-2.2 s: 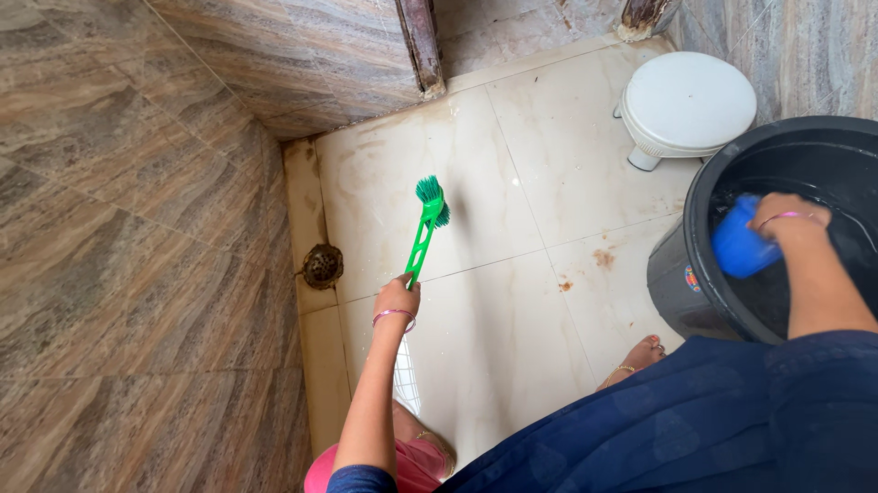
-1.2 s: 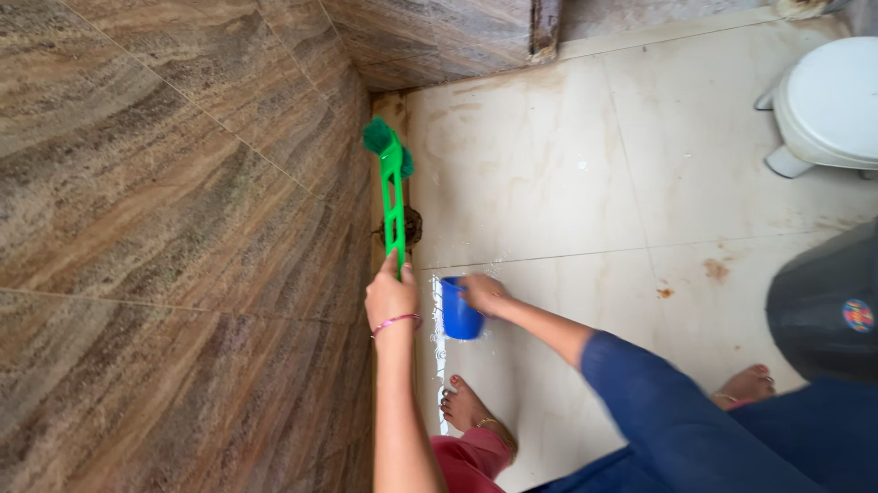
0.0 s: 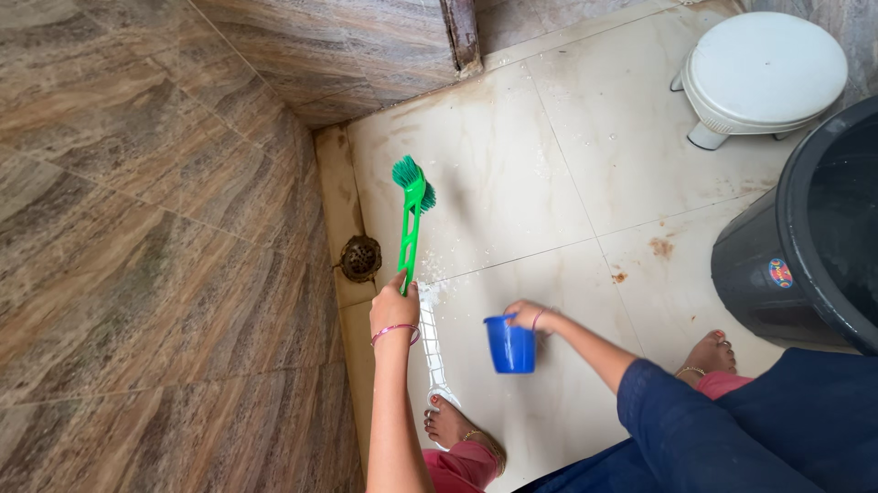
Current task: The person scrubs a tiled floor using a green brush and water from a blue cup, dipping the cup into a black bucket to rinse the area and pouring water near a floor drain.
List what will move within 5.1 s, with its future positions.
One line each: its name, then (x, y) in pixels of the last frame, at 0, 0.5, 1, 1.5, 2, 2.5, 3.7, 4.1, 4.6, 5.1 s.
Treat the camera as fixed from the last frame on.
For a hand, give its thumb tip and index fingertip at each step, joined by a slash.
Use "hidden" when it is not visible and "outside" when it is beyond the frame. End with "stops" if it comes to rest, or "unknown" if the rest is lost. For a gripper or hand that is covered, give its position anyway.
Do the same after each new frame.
green scrub brush: (412, 222) (444, 211) (485, 221) (492, 229) (473, 236) (411, 269) (384, 258) (392, 255) (390, 255) (445, 190)
blue plastic cup: (510, 342) (606, 224) outside (803, 246) outside (618, 227) (504, 232) (513, 254) (502, 221) (536, 210)
left hand: (411, 283)/(402, 271) (439, 271)/(431, 258) (472, 277)/(466, 263) (476, 286)/(469, 272) (464, 293)/(456, 278) (411, 321)/(403, 310) (389, 305)/(379, 296) (400, 303)/(391, 294) (416, 302)/(399, 291) (463, 240)/(447, 225)
right hand: (501, 322)/(498, 319) (608, 202)/(603, 199) (869, 221)/(862, 213) (775, 275)/(770, 265) (869, 185)/outside (628, 231)/(611, 220) (497, 224)/(490, 216) (515, 255)/(508, 251) (509, 233)/(500, 232) (543, 216)/(535, 217)

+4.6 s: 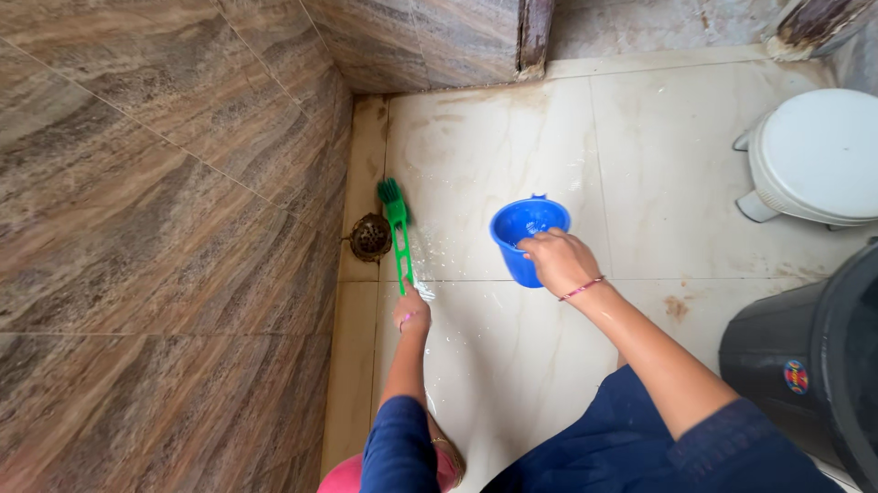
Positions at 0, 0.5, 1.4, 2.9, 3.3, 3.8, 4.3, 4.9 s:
green scrub brush: (399, 236) (472, 182) (460, 215) (442, 251) (445, 249) (446, 201) (395, 181) (468, 110)
blue plastic cup: (530, 240) (568, 237) (555, 246) (570, 249) (573, 254) (590, 250) (626, 245) (653, 254)
left hand: (414, 291)/(400, 275) (477, 239)/(465, 219) (466, 284)/(448, 259) (456, 328)/(438, 299) (451, 325)/(434, 295) (457, 271)/(436, 241) (414, 247)/(391, 221) (473, 177)/(459, 152)
right hand: (533, 254)/(523, 250) (573, 246)/(564, 244) (556, 251)/(548, 247) (569, 248)/(555, 244) (571, 250)/(559, 245) (592, 249)/(581, 248) (630, 255)/(621, 249) (665, 276)/(659, 263)

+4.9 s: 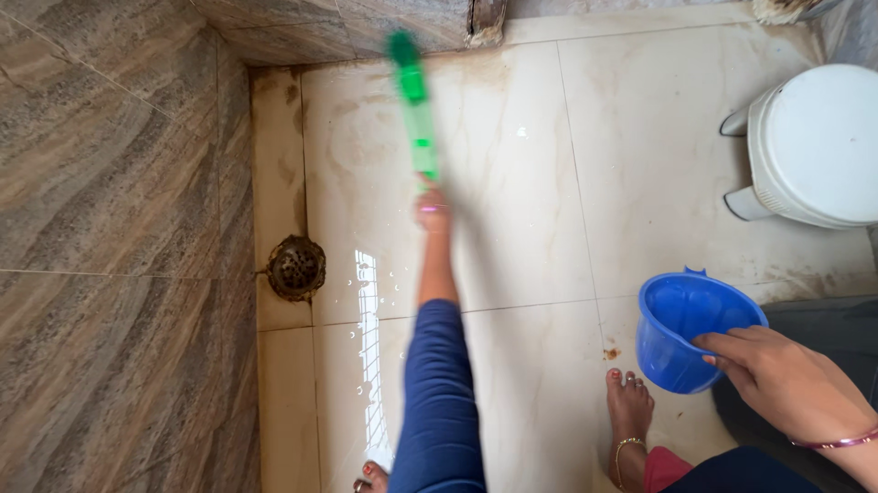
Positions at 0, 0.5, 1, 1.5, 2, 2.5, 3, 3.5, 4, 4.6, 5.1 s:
green scrub brush: (417, 110) (398, 146) (389, 198) (301, 240) (392, 195) (411, 231) (315, 288) (302, 249) (284, 350) (274, 268) (268, 365)
blue plastic cup: (690, 329) (671, 341) (648, 354) (659, 358) (650, 348) (621, 369) (608, 376) (599, 367) (604, 390) (621, 370) (580, 364)
left hand: (430, 192)/(411, 163) (405, 226)/(380, 191) (421, 280)/(396, 240) (352, 317)/(316, 281) (413, 281)/(382, 241) (415, 325)/(390, 280) (343, 383)/(306, 343) (355, 342)/(307, 303) (340, 437)/(287, 409) (304, 353)/(265, 318) (277, 472)/(247, 434)
right hand: (712, 363)/(699, 342) (689, 367)/(669, 350) (664, 380)/(641, 363) (677, 377)/(652, 359) (673, 367)/(649, 355) (636, 386)/(609, 375) (620, 388)/(597, 380) (616, 382)/(590, 371) (612, 398)/(587, 378) (642, 384)/(612, 368) (588, 375)/(566, 362)

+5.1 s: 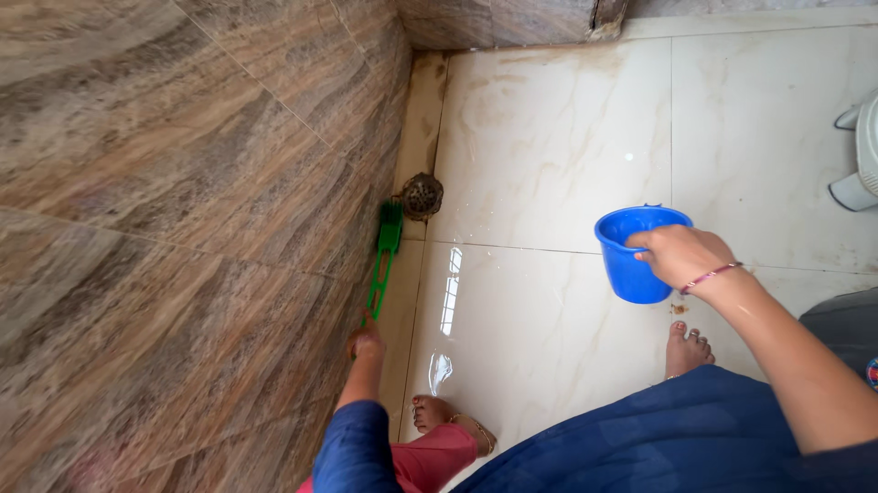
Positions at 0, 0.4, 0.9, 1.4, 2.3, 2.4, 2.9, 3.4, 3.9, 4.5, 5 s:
green scrub brush: (386, 257) (388, 237) (415, 253) (398, 222) (405, 221) (409, 216) (400, 246) (382, 249) (406, 234) (463, 241) (500, 243)
blue plastic cup: (641, 252) (629, 260) (642, 264) (635, 275) (643, 273) (644, 276) (539, 308) (434, 334) (489, 334) (592, 297) (720, 317)
left hand: (376, 336)/(361, 303) (391, 304)/(372, 288) (433, 333)/(407, 296) (411, 295)/(387, 262) (418, 292)/(392, 258) (426, 286)/(397, 253) (379, 308)/(367, 281) (366, 319)/(369, 304) (387, 298)/(388, 279) (451, 305)/(449, 277) (480, 303)/(481, 276)
right hand: (645, 257)/(630, 253) (633, 268)/(620, 259) (640, 265)/(625, 257) (637, 280)/(623, 271) (642, 276)/(632, 269) (651, 281)/(637, 273) (539, 322)/(533, 317) (414, 314)/(411, 307) (483, 326)/(479, 322) (594, 273)/(589, 265) (732, 316)/(725, 298)

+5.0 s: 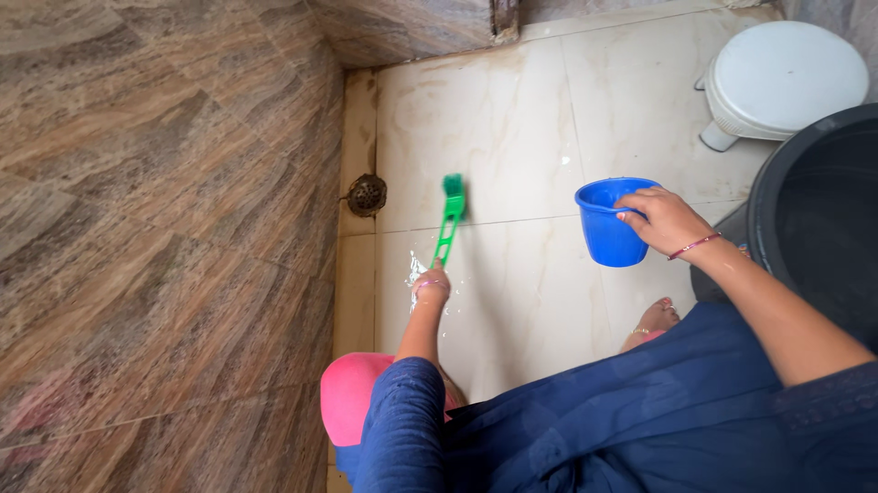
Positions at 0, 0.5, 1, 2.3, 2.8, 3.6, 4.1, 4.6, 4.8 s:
green scrub brush: (449, 222) (448, 218) (472, 200) (501, 211) (512, 187) (526, 180) (593, 195) (589, 194) (527, 189)
blue plastic cup: (615, 220) (807, 157) (798, 285) (631, 289) (605, 298) (614, 240) (854, 211) (796, 291) (765, 247)
left hand: (440, 278)/(438, 255) (445, 276)/(439, 252) (459, 267)/(458, 239) (487, 266)/(480, 246) (506, 245)/(496, 224) (517, 236)/(508, 217) (561, 261)/(564, 230) (550, 256)/(559, 225) (503, 251)/(505, 221)
right hand: (621, 216)/(615, 205) (809, 167)/(813, 161) (788, 268)/(788, 263) (639, 298)/(634, 295) (609, 281)/(609, 276) (631, 214)/(625, 215) (868, 188)/(872, 186) (754, 277)/(744, 276) (753, 257)/(744, 259)

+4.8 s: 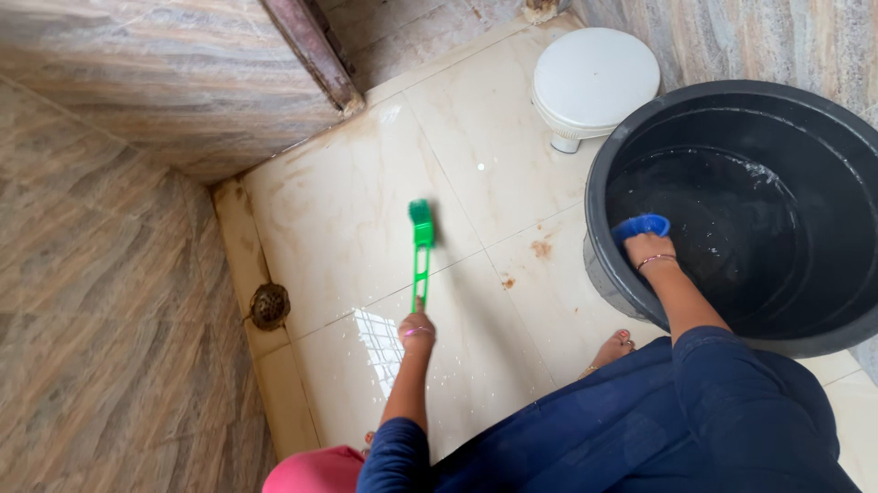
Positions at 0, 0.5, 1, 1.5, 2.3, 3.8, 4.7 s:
green scrub brush: (421, 255) (378, 302) (386, 322) (355, 321) (385, 284) (316, 290) (329, 251)
blue plastic cup: (641, 231) (632, 181) (471, 319) (475, 270) (507, 278) (508, 326) (486, 253)
left hand: (423, 323)/(413, 293) (377, 354)/(370, 343) (387, 371)/(383, 362) (364, 367)/(360, 366) (394, 335)/(386, 328) (346, 324)/(335, 325) (337, 291)/(337, 300)
right hand: (635, 245)/(630, 248) (628, 212)/(624, 208) (464, 319)/(449, 317) (473, 273)/(462, 268) (503, 277)/(493, 271) (490, 303)/(487, 302) (486, 240)/(483, 234)

